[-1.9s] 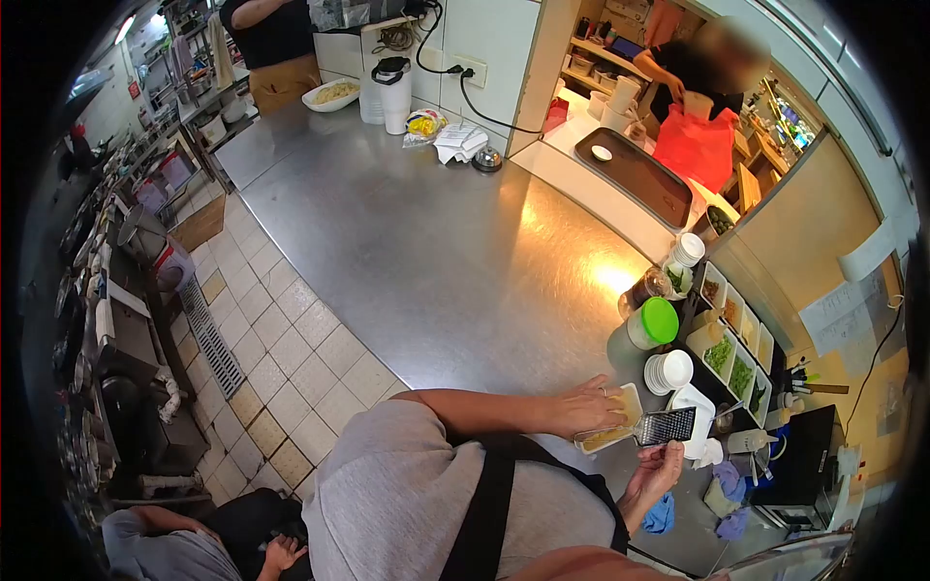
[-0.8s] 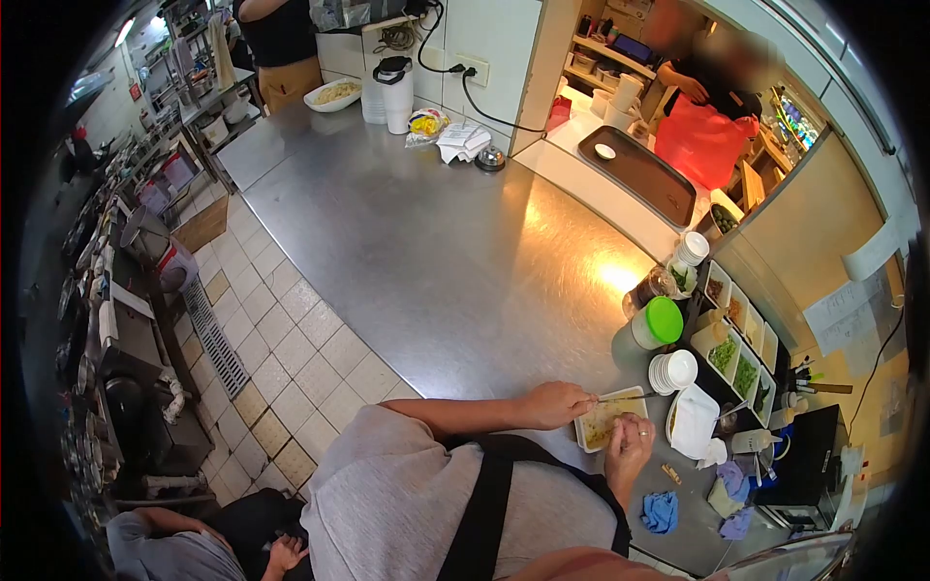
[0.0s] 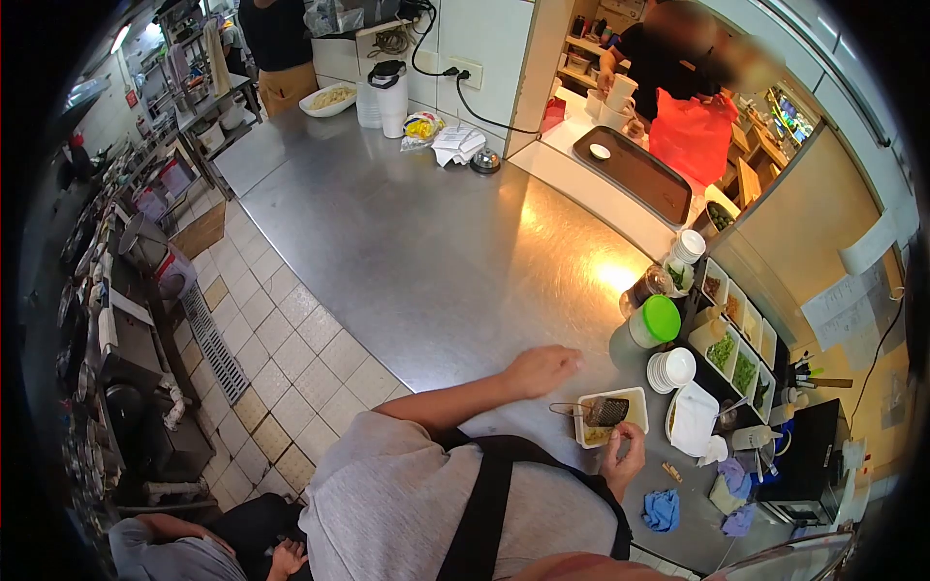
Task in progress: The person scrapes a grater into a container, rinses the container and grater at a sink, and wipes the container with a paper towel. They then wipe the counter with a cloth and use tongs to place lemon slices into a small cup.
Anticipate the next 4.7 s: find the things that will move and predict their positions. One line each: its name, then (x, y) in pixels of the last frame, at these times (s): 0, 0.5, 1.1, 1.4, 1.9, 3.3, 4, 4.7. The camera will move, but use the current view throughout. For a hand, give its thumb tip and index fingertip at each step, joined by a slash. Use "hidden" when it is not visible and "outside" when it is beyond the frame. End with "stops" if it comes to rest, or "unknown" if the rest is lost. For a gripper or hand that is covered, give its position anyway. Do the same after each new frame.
white printed order ticket: hidden hidden hidden hidden hidden outside (385, 118) (459, 223)
left hand: (578, 365)/(575, 357) (549, 340)/(547, 336) (549, 339)/(546, 336) (550, 340)/(546, 337) (540, 323)/(539, 325) outside (375, 107)/(403, 104) (463, 198)/(489, 215)
right hand: (618, 432)/(623, 427) (620, 434)/(628, 424) (615, 437)/(624, 426) (607, 448)/(623, 433) (620, 436)/(646, 418) (504, 302)/(527, 282) (463, 240)/(473, 228) (470, 246)/(478, 240)

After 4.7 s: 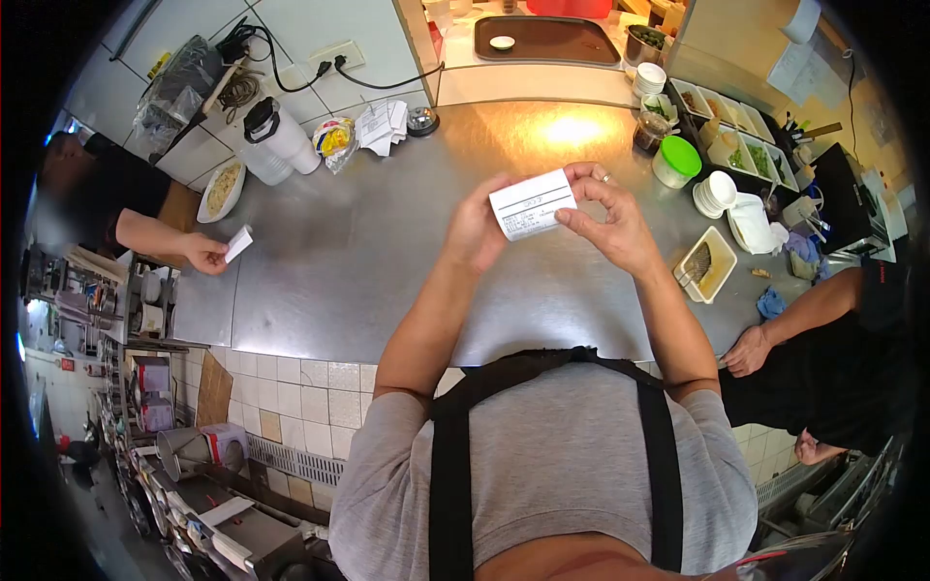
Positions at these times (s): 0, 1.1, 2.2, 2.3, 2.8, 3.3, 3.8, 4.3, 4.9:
small metal grater with wire handle: (697, 264) (697, 264) (697, 264) (697, 264) (697, 264) (654, 258) (644, 258) (630, 259) (642, 328)
cream rectangular plastic container: (705, 266) (705, 266) (705, 266) (705, 266) (705, 266) (659, 263) (649, 263) (637, 260) (646, 329)
white printed order ticket: (238, 243) (238, 243) (238, 243) (238, 243) (238, 243) (287, 222) (351, 96) (384, 123) (384, 123)
left hand: (500, 173)/(534, 172) (514, 226)/(512, 220) (508, 228)/(513, 227) (491, 229)/(496, 230) (322, 263)/(312, 260) (311, 221)/(307, 210) (360, 99)/(353, 86) (396, 167)/(386, 157) (609, 292)/(637, 320)

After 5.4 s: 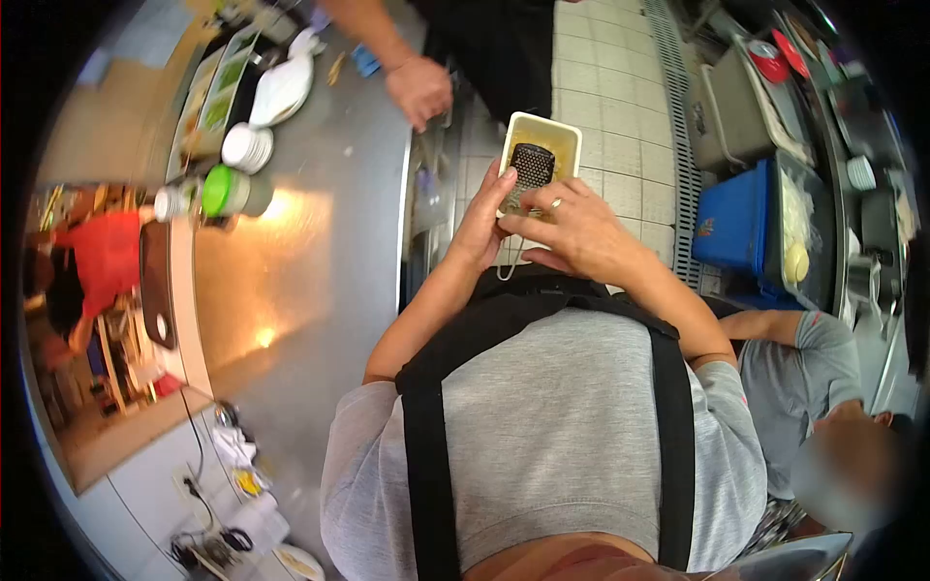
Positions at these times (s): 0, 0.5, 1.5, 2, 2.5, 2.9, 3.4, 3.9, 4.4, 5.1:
small metal grater with wire handle: (530, 168) (706, 107) outside outside outside outside outside hidden hidden hidden
cream rectangular plastic container: (539, 164) (690, 120) outside outside outside outside hidden hidden hidden hidden
clump of yellow grated pulp: hidden (710, 109) outside outside outside hidden hidden hidden hidden hidden
left hand: (510, 172)/(517, 155) (699, 100)/(680, 93) outside outside outside unknown
right hand: (531, 249)/(513, 224) (755, 122)/(756, 110) outside outside unknown

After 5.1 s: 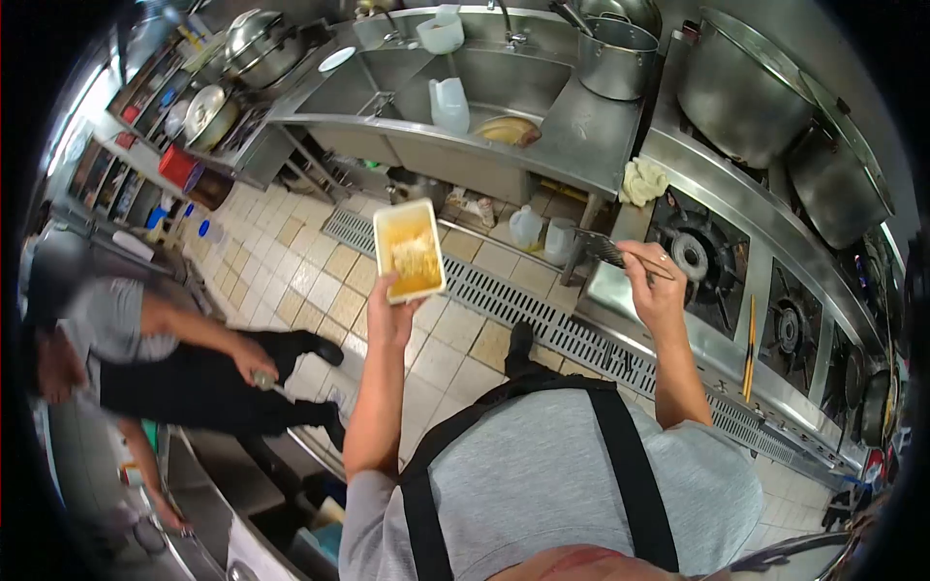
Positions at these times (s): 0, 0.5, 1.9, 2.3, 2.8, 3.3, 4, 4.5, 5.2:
small metal grater with wire handle: (603, 250) (636, 132) (497, 67) (512, 70) (500, 57) (537, 73) (598, 106) stops
cream rectangular plastic container: (408, 251) (558, 93) (592, 129) (592, 129) (592, 129) (592, 129) (592, 129) (570, 79) (496, 76)
clump of yellow grated pulp: (413, 259) (556, 99) (590, 135) (590, 135) (590, 135) (590, 135) (590, 135) (571, 84) (496, 74)
left hand: (394, 273)/(402, 257) (540, 92)/(547, 101) (512, 68)/(516, 61) (504, 48)/(509, 51) (489, 52)/(503, 47) (495, 89)/(500, 91) (517, 52)/(524, 39) (515, 71)/(522, 63) (477, 60)/(501, 72)
right hand: (629, 257)/(625, 250) (634, 106)/(633, 99) (492, 76)/(496, 80) (494, 68)/(496, 74) (486, 56)/(487, 58) (549, 56)/(551, 57) (553, 126)/(563, 123) (546, 90)/(545, 90) (477, 75)/(481, 76)

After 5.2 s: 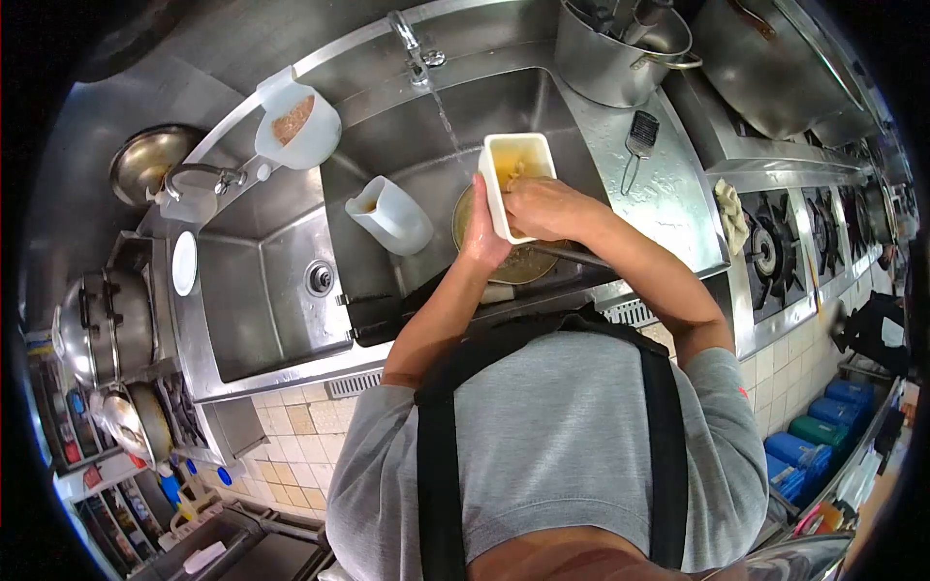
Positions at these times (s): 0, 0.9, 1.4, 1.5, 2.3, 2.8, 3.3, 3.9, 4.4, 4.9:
cream rectangular plastic container: (520, 183) (494, 188) (497, 195) (492, 192) (490, 198) (488, 202) (492, 207) (510, 210) (528, 207) (488, 174)
left hand: (472, 174)/(518, 168) (446, 183)/(492, 176) (451, 193)/(492, 187) (447, 193)/(489, 184) (452, 204)/(485, 194) (454, 208)/(489, 205) (465, 202)/(497, 204) (456, 162)/(451, 166) (458, 66)/(446, 53) (453, 70)/(446, 60)
right hand: (512, 214)/(510, 206) (472, 258)/(483, 226) (473, 260)/(489, 232) (468, 251)/(485, 226) (466, 240)/(497, 241) (469, 225)/(492, 236) (483, 198)/(494, 218) (521, 179)/(524, 189) (545, 180)/(549, 194) (476, 163)/(495, 179)

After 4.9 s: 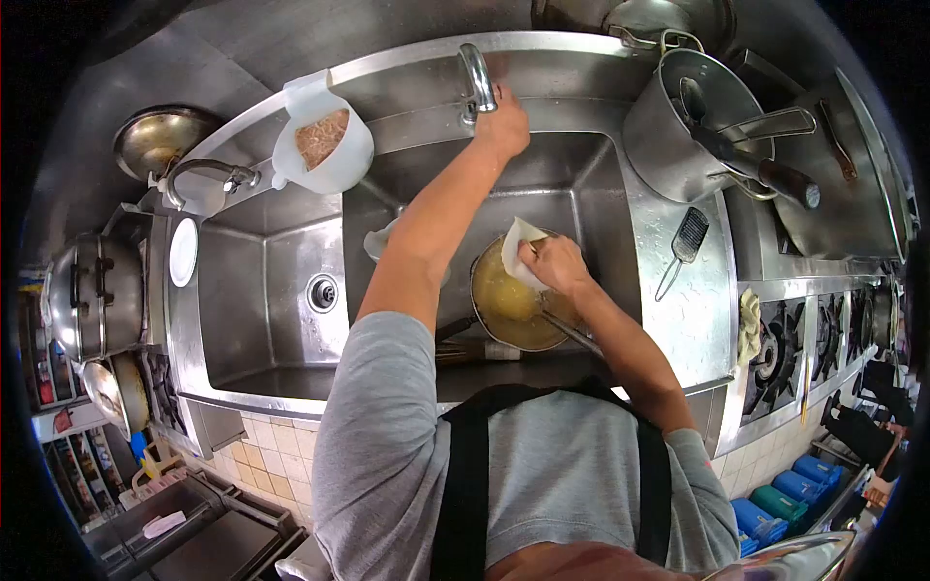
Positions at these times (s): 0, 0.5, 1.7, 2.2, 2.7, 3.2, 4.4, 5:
cream rectangular plastic container: (529, 254) (507, 235) (578, 267) (552, 285) (551, 302) (542, 299) (625, 313) (587, 312)
left hand: (515, 120)/(509, 105) (524, 209)/(520, 211) (527, 128)/(519, 105) (522, 269)/(542, 269) (527, 283)/(543, 285) (520, 280)/(537, 285) (463, 283)/(480, 281) (547, 303)/(590, 303)
right hand: (521, 245)/(535, 260) (480, 259)/(496, 252) (602, 241)/(590, 262) (541, 292)/(543, 306) (555, 299)/(551, 316) (552, 291)/(550, 308) (668, 286)/(642, 299) (619, 334)/(593, 344)

